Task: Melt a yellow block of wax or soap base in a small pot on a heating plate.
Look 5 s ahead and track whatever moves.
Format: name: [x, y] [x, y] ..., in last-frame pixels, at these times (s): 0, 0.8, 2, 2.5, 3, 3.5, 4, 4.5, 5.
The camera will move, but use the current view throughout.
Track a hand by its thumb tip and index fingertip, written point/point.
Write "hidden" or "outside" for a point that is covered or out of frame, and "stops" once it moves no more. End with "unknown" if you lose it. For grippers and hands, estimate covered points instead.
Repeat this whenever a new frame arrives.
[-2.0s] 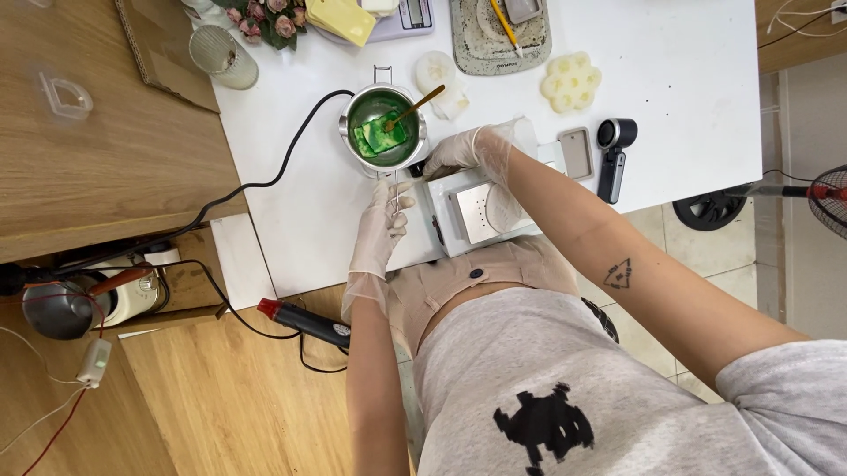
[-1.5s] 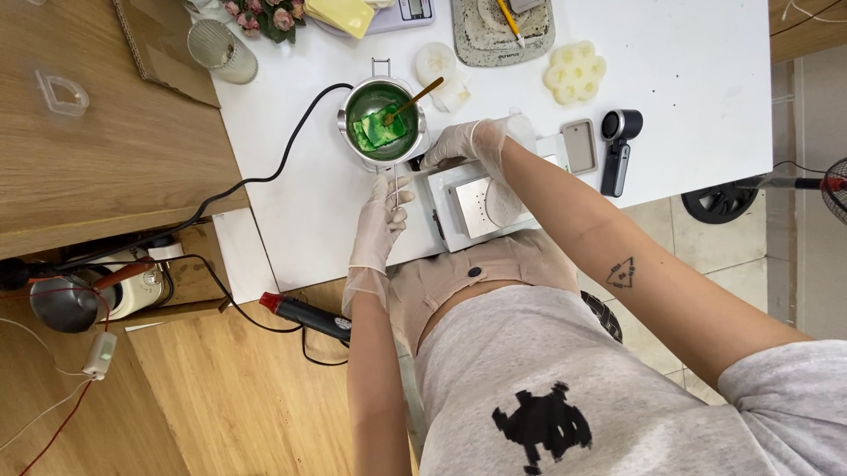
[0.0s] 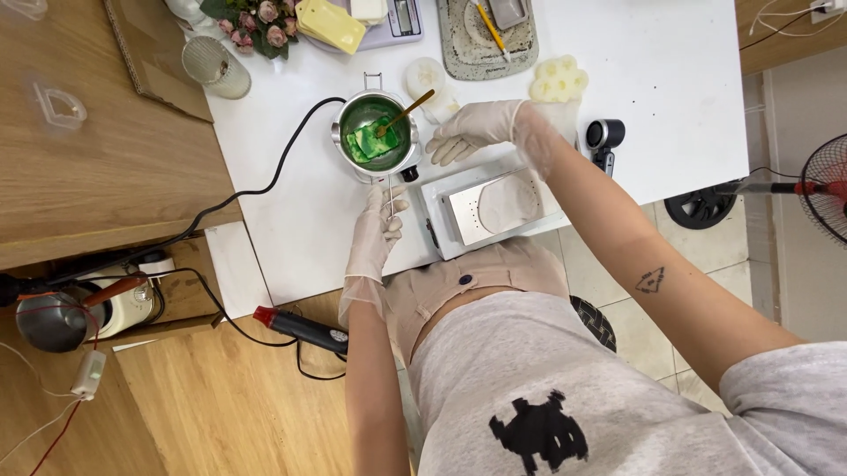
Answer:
small golden spoon: [405, 112] [380, 127] [386, 123] [375, 125] [391, 120] [391, 125] [395, 126] [390, 127] [394, 116]
green-coated wax block: [372, 140] [373, 139] [375, 142] [380, 145] [387, 137] [383, 139] [383, 137] [383, 137] [390, 136]
right hand: [439, 137]/[434, 153] [379, 122]/[378, 120] [385, 117]/[389, 121] [371, 114]/[378, 123] [388, 120]/[393, 117] [389, 120]/[396, 117] [396, 126]/[402, 123] [387, 126]/[390, 127] [389, 114]/[395, 122]

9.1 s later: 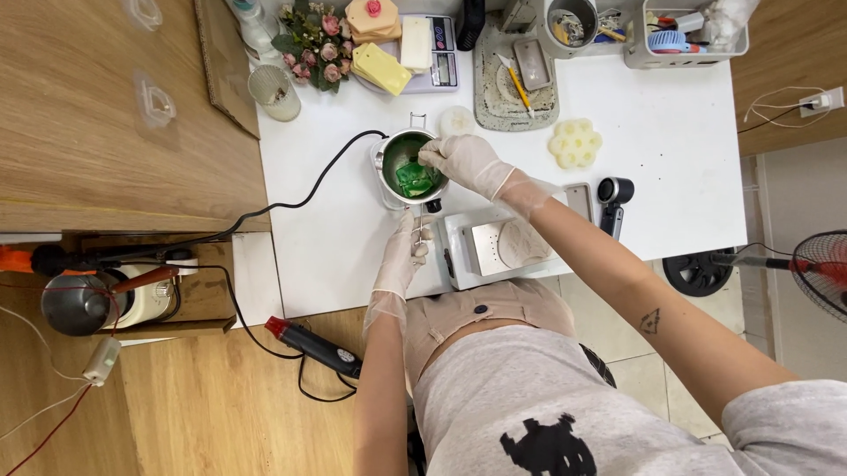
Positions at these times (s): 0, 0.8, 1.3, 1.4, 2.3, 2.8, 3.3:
right hand: [425, 156]/[429, 161] [424, 157]/[425, 162] [422, 155]/[425, 165] [420, 156]/[421, 161] [433, 173]/[430, 175] [425, 165]/[424, 164] [427, 171]/[426, 173]

